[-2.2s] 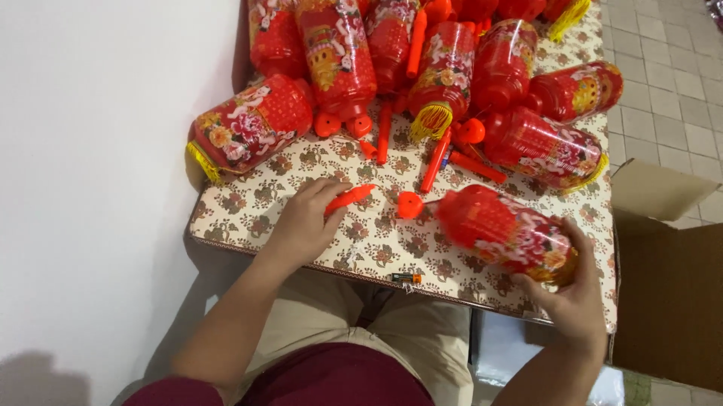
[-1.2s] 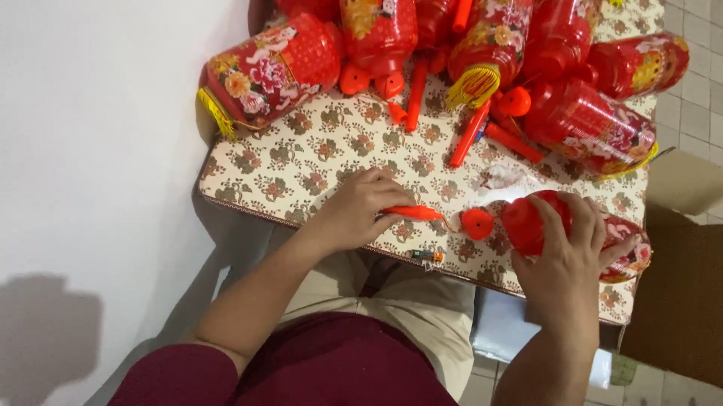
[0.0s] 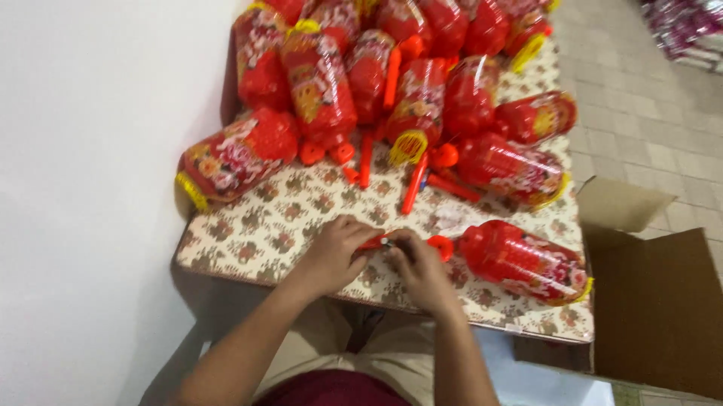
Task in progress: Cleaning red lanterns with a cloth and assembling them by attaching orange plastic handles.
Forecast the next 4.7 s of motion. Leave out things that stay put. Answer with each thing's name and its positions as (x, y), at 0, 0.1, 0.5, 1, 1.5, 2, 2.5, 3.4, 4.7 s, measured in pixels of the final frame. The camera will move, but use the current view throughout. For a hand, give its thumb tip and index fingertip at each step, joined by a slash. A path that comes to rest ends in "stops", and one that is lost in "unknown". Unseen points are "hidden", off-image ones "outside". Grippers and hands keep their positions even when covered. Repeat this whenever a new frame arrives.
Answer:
orange plastic handle: (371, 242) (372, 244) (391, 234) (376, 238) (376, 238) (376, 238) (376, 238) (376, 238) (397, 229)
black and orange battery: (386, 241) (384, 241) (380, 251) (375, 241) (376, 237) (373, 234) (365, 226) hidden hidden
blue battery: (424, 182) (424, 182) (424, 182) (424, 182) (420, 191) (404, 210) (387, 229) (375, 238) hidden
orange plastic handle: (415, 185) (415, 185) (415, 185) (415, 185) (403, 179) stops
left hand: (365, 256)/(379, 236) (367, 258)/(377, 231) (375, 257)/(384, 246) (372, 248)/(374, 239) (373, 245)/(369, 241) (366, 246)/(363, 239) (359, 233)/(371, 221) (364, 235)/(383, 230) (372, 250)/(368, 241)
right hand: (389, 257)/(386, 243) (387, 254)/(384, 239) (381, 260)/(377, 249) (426, 207)/(422, 188) (416, 202)/(423, 177) (407, 212)/(400, 197) (388, 234)/(386, 220) (375, 247)/(376, 234) (371, 257)/(372, 239)

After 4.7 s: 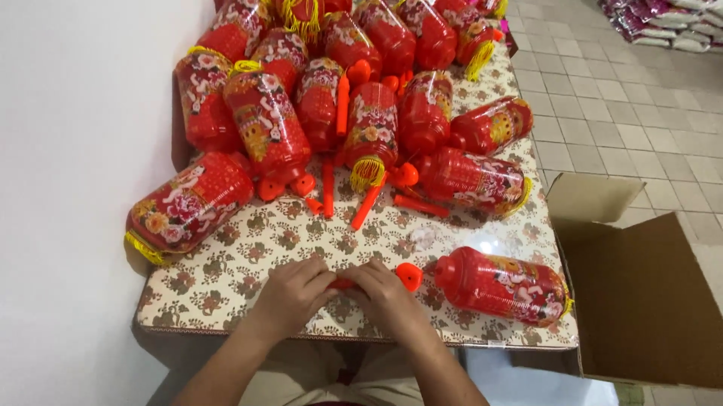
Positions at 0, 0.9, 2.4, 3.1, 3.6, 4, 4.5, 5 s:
orange plastic handle: (341, 282) (311, 286) (312, 286) (327, 288) (327, 285) (322, 283) (314, 281) (315, 276)
right hand: (338, 295)/(337, 277) (339, 288)/(340, 267) (343, 282)/(341, 271) (346, 274)/(345, 268) (345, 283)/(342, 267) (343, 285)/(340, 271) (342, 282)/(339, 268) (339, 286)/(339, 261)

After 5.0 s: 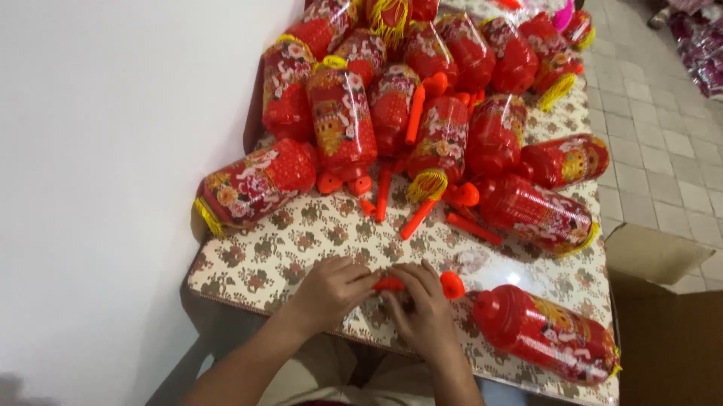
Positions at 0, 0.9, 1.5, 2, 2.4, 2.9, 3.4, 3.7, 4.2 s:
orange plastic handle: (387, 284) (389, 285) (384, 288) (385, 284) (382, 282) (383, 285) (386, 282) (401, 302) (401, 289)
blue battery: hidden hidden hidden hidden hidden hidden (338, 244) (353, 252) (362, 258)
left hand: (375, 291)/(377, 277) (379, 292)/(378, 276) (377, 295)/(380, 278) (376, 293)/(380, 277) (377, 289)/(379, 272) (380, 295)/(383, 275) (354, 252)/(359, 242) (362, 257)/(366, 249) (373, 263)/(372, 257)
right hand: (383, 293)/(388, 269) (390, 292)/(397, 267) (392, 289)/(388, 282) (389, 291)/(389, 271) (396, 285)/(391, 272) (381, 299)/(382, 278) (405, 288)/(401, 270) (409, 288)/(410, 254) (391, 290)/(388, 263)

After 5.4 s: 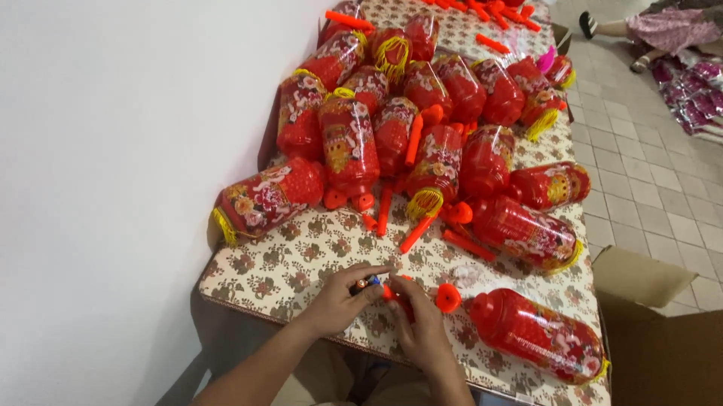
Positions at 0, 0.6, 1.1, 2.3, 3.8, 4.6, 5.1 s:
red lantern with yellow tassel: (538, 334) (538, 334) (538, 334) (538, 334) (538, 334) (485, 290) (465, 277)
orange plastic handle: (399, 300) (395, 293) (396, 294) (393, 292) (414, 320) (405, 316) (407, 315)
round orange lantern cap: (447, 298) (447, 298) (447, 298) (447, 298) (447, 298) (401, 288) (387, 291)
black and orange battery: (359, 285) (355, 267) (372, 276) (379, 283) hidden hidden hidden
left hand: (385, 287)/(394, 268) (363, 269)/(371, 271) (371, 277)/(373, 277) (374, 284)/(382, 274) (407, 326)/(421, 301) (352, 295)/(380, 283) (367, 298)/(369, 292)
right hand: (390, 302)/(390, 274) (393, 300)/(387, 276) (390, 300)/(386, 276) (389, 301)/(387, 278) (396, 313)/(396, 319) (389, 303)/(400, 321) (390, 303)/(393, 303)

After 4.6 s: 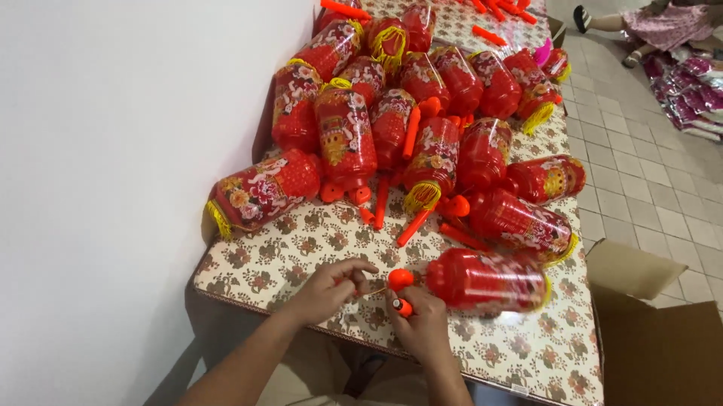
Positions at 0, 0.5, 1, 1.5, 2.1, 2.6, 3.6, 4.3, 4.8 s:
red lantern with yellow tassel: (486, 281) (467, 268) (455, 262) (452, 263) (416, 256) (381, 227) (303, 258) (287, 251) (287, 251)
orange plastic handle: (403, 308) (405, 306) (403, 312) (399, 325) (387, 350) (393, 347) (387, 315) (426, 308) (409, 301)
round orange lantern cap: (400, 280) (386, 283) (380, 294) (384, 297) hidden hidden (380, 277) (378, 249) (381, 224)
left hand: (350, 286)/(378, 275) (366, 289)/(368, 284) (368, 284)/(373, 283) (378, 280)/(387, 276) (378, 275)/(387, 274) (368, 280)/(378, 262) (377, 291)/(386, 295) (375, 271)/(384, 259) (386, 258)/(368, 235)
right hand: (388, 295)/(398, 312) (388, 295)/(391, 295) (386, 297)/(387, 279) (402, 311)/(391, 289) (369, 322)/(369, 315) (382, 323)/(369, 316) (370, 295)/(369, 282) (410, 287)/(405, 269) (389, 290)/(391, 275)

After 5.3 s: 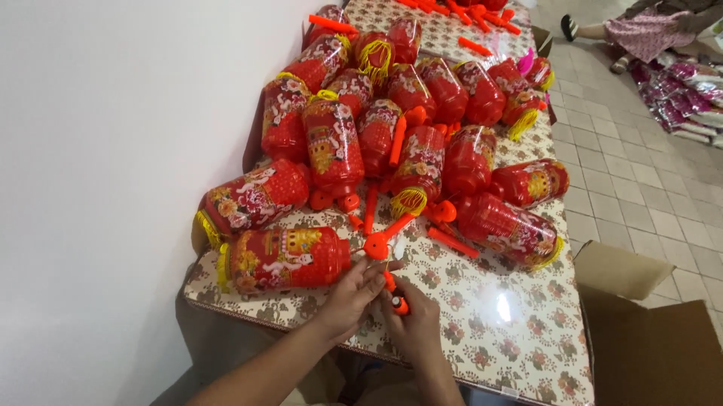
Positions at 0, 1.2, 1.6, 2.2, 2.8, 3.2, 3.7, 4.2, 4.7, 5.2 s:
orange plastic handle: (399, 303) (383, 287) (390, 293) stops
round orange lantern cap: (376, 246) (347, 251) stops
left hand: (382, 276)/(375, 257) (382, 284)/(387, 268) (382, 285)/(384, 276) (377, 285)/(378, 285) (372, 288)/(373, 275) (377, 289)/(375, 281) (377, 290)/(381, 277) (374, 285)/(375, 279) stops
right hand: (382, 293)/(384, 278) (380, 298)/(384, 274) (381, 302)/(395, 287) (380, 303)/(380, 287) (381, 302)/(384, 288) (376, 306)/(389, 288) (383, 304)/(392, 292) (387, 301)/(398, 287) (390, 302)/(410, 273) (382, 303)/(392, 287)

